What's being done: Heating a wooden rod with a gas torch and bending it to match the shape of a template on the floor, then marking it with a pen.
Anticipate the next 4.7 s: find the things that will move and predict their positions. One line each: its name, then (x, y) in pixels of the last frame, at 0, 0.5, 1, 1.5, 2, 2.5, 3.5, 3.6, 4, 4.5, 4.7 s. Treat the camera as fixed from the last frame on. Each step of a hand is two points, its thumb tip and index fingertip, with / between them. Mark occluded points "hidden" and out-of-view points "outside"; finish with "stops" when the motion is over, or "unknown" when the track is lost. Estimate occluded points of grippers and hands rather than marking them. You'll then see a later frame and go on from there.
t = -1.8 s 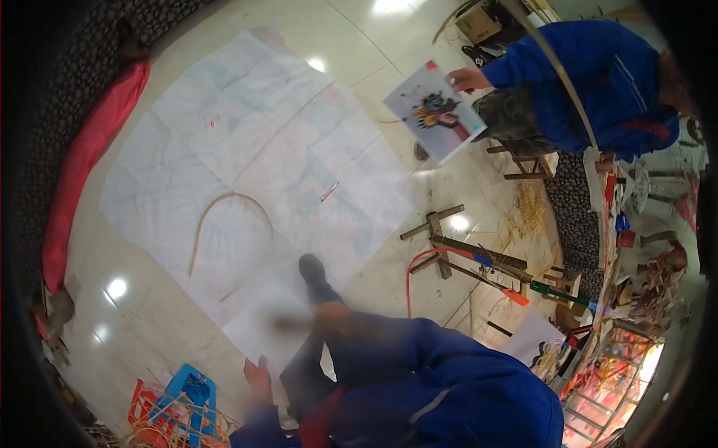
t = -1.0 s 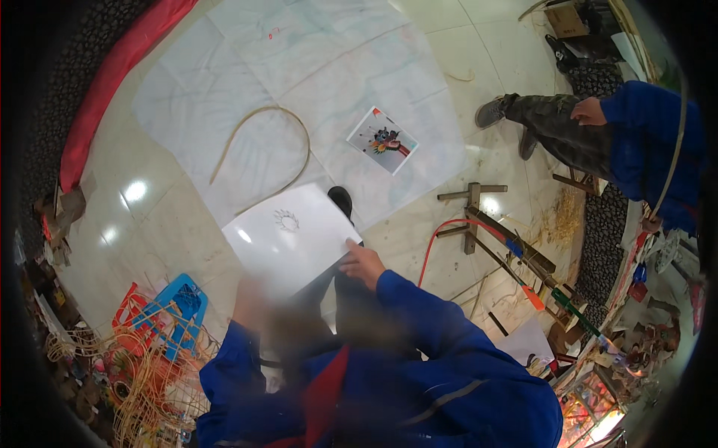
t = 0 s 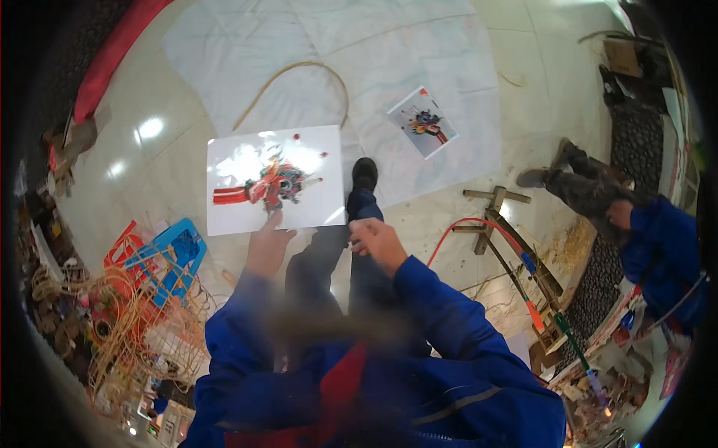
large white sheet with dragon print and sketch: (275, 180) (290, 176) (314, 180) (305, 135) (375, 118) (453, 128) (212, 200) (219, 190) (242, 193) (256, 135) (265, 126)
left hand: (279, 215)/(284, 209) (294, 211)/(297, 202) (295, 234)/(271, 209) (288, 164)/(292, 155) (342, 148)/(341, 143) (401, 158)/(402, 141) (203, 221)/(201, 214) (210, 215)/(209, 208) (229, 216)/(226, 211) (238, 156)/(239, 155) (247, 146)/(247, 146)
right hand: (355, 226)/(353, 229) (357, 210)/(352, 209) (364, 210)/(359, 211) (388, 203)/(377, 214) (397, 222)/(385, 229) (421, 244)/(407, 246) (289, 227)/(289, 237) (303, 212)/(301, 221) (355, 204)/(353, 214) (409, 207)/(409, 215) (429, 181)/(430, 188)

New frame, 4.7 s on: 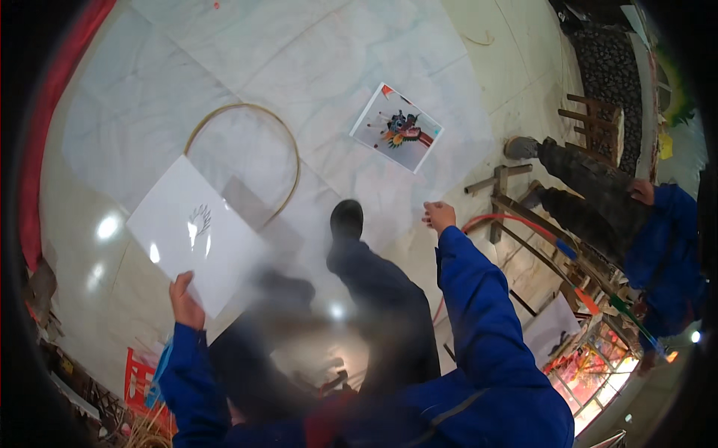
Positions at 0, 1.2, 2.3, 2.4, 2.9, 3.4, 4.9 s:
large white sheet with dragon print and sketch: (196, 233) (211, 165) (139, 244) (154, 256) (178, 279) (181, 287) (193, 190)
small dragon head photo: (396, 128) (446, 97) stops
red and white marker pen: hidden (390, 107) (300, 127) (300, 131) (284, 149) (280, 143) (262, 157)
U-shaped bent wooden rod: (269, 111) (269, 111) (257, 106) (263, 105) (238, 130) (227, 145) (227, 145)
left hand: (188, 273)/(189, 270) (186, 201)/(185, 200) (150, 278)/(151, 277) (169, 281)/(170, 277) (184, 296)/(184, 289) (185, 305)/(184, 295) (191, 214)/(191, 208)
right hand: (427, 201)/(429, 206) (464, 127)/(463, 126) (294, 137)/(303, 135) (294, 140)/(304, 137) (280, 157)/(291, 156) (274, 153)/(284, 151) (248, 173)/(256, 175)

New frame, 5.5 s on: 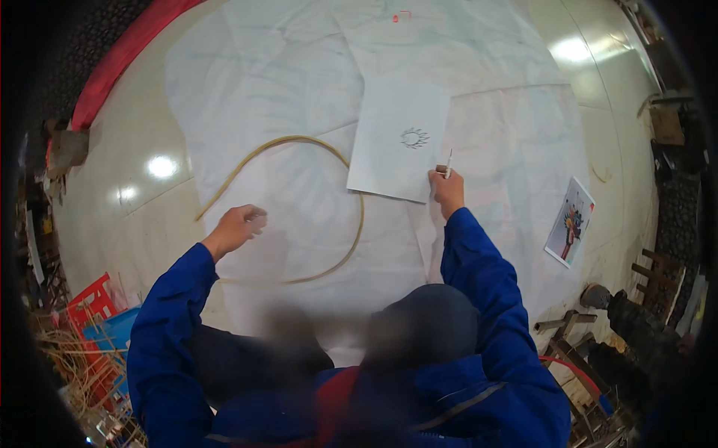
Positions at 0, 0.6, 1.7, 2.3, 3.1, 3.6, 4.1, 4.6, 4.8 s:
large white sheet with dragon print and sketch: (399, 139) (428, 144) (478, 140) stops
red and white marker pen: (449, 167) hidden (385, 189) (419, 191) (317, 146) (304, 156) (283, 156) (249, 143) (239, 150)
U-shaped bent wooden rod: (342, 159) (342, 159) (331, 150) (349, 143) (315, 147) (332, 148) (332, 148) (294, 140) (317, 134)
left hand: (263, 220)/(264, 218) (225, 224)/(224, 219) (217, 236)/(204, 219) (221, 228)/(206, 210) (216, 223)/(199, 206) (206, 218)/(196, 201) (202, 229)/(200, 224) (218, 208)/(233, 214) (216, 209)/(231, 215)
right hand: (429, 172)/(429, 171) (469, 174)/(469, 171) (372, 193)/(390, 190) (402, 195)/(418, 196) (303, 152)/(322, 160) (298, 163)/(318, 166) (283, 155)/(290, 167) (248, 145)/(255, 151) (240, 148)/(245, 155)

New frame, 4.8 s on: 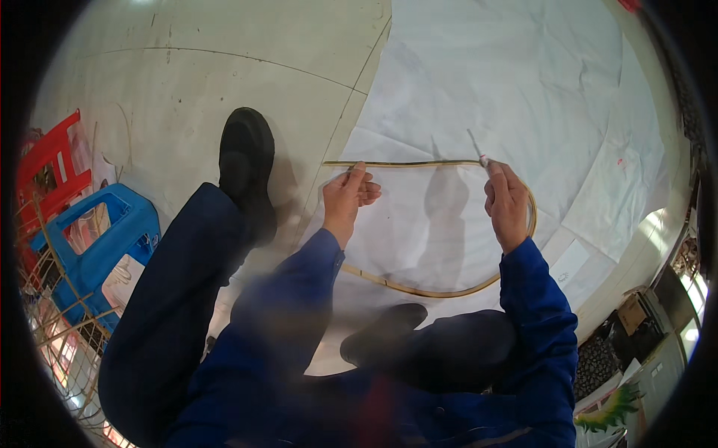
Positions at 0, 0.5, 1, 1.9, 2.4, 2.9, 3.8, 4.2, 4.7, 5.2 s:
red and white marker pen: (482, 158) (511, 149) (528, 160) (432, 157) (412, 212) (406, 222) (400, 207) (400, 207) (457, 239) (469, 291)
U-shaped bent wooden rod: (533, 207) (535, 209) (539, 216) (534, 207) (533, 202) (542, 211) (536, 204) (533, 202) (538, 216) (578, 212)
right hand: (494, 167)/(483, 170) (503, 157)/(504, 172) (519, 167)/(510, 173) (440, 192)/(435, 161) (395, 198)/(402, 191) (394, 207)/(392, 197) (390, 193)/(389, 183) (389, 193)/(389, 184) (445, 223)/(450, 213) (463, 278)/(471, 271)

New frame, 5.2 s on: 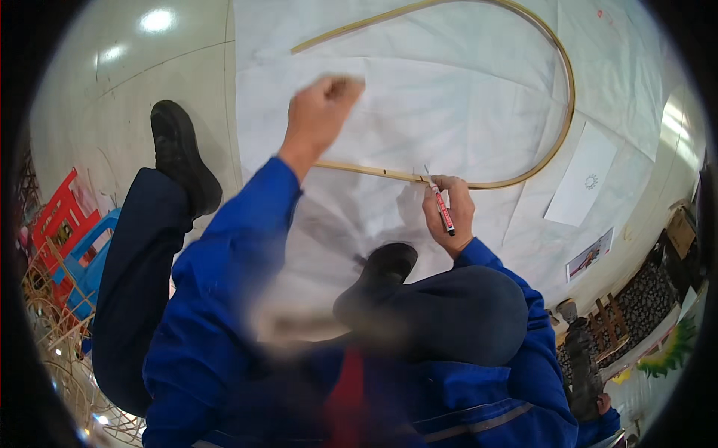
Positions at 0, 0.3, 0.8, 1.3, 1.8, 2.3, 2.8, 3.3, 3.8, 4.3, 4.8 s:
red and white marker pen: (442, 207) (402, 213) (397, 214) (434, 215) (436, 215) (476, 216) (501, 193) (511, 177) (515, 191) (506, 188) (505, 194)
U-shaped bent wooden rod: (570, 78) (572, 92) (573, 100) (573, 100) (573, 100) (570, 93) (502, 126) (517, 98) (519, 93) (521, 104) (524, 105)
left hand: (359, 88)/(348, 86) (350, 181)/(349, 169) (348, 176)/(347, 170) (345, 177)/(346, 170) (347, 175)/(349, 168) (314, 188)/(323, 183) (294, 206)/(287, 192) (277, 113)/(257, 80) (269, 128)/(259, 75) (274, 126)/(261, 78) (268, 132)/(259, 84)
right hand: (428, 192)/(435, 180) (391, 200)/(394, 190) (386, 200)/(391, 192) (422, 201)/(428, 195) (426, 202)/(433, 196) (474, 193)/(485, 180) (502, 181)/(509, 173) (510, 163)/(519, 156) (508, 175)/(522, 172) (503, 175)/(511, 168) (505, 179)/(518, 172)

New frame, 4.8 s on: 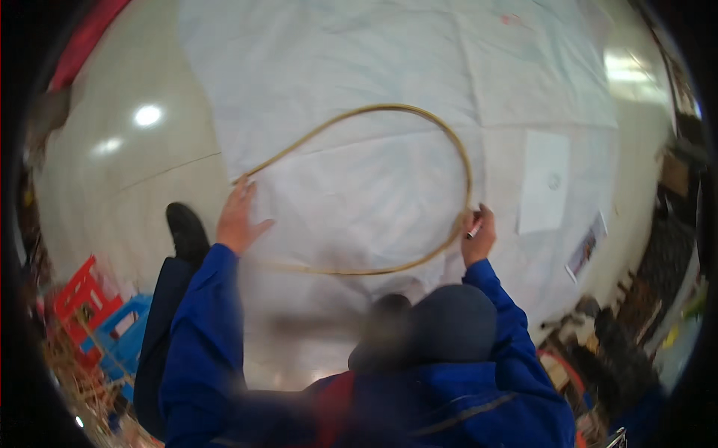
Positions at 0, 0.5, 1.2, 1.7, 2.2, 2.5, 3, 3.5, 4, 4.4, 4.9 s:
red and white marker pen: (475, 228) (457, 238) (459, 236) (463, 230) (482, 224) (504, 185) (427, 168) (480, 200) (419, 139) (267, 147) (260, 155)
U-shaped bent wooden rod: (461, 148) (460, 150) (464, 151) (458, 137) (454, 129) stops
left hand: (267, 223)/(253, 185) (267, 231)/(257, 194) (276, 221)/(264, 185) (270, 220)/(259, 184) (273, 232)/(261, 189) (273, 226)/(255, 187) (277, 228)/(256, 192) (276, 218)/(261, 181) (283, 227)/(267, 188) (284, 214)/(269, 191) (285, 211)/(271, 194)
right hand: (471, 216)/(481, 206) (448, 231)/(463, 222) (457, 232)/(466, 222) (457, 226)/(465, 216) (473, 214)/(487, 206) (489, 173)/(489, 165) (417, 167)/(417, 154) (471, 199)/(479, 190) (412, 135)/(415, 126) (261, 151)/(269, 147) (254, 160)/(262, 157)

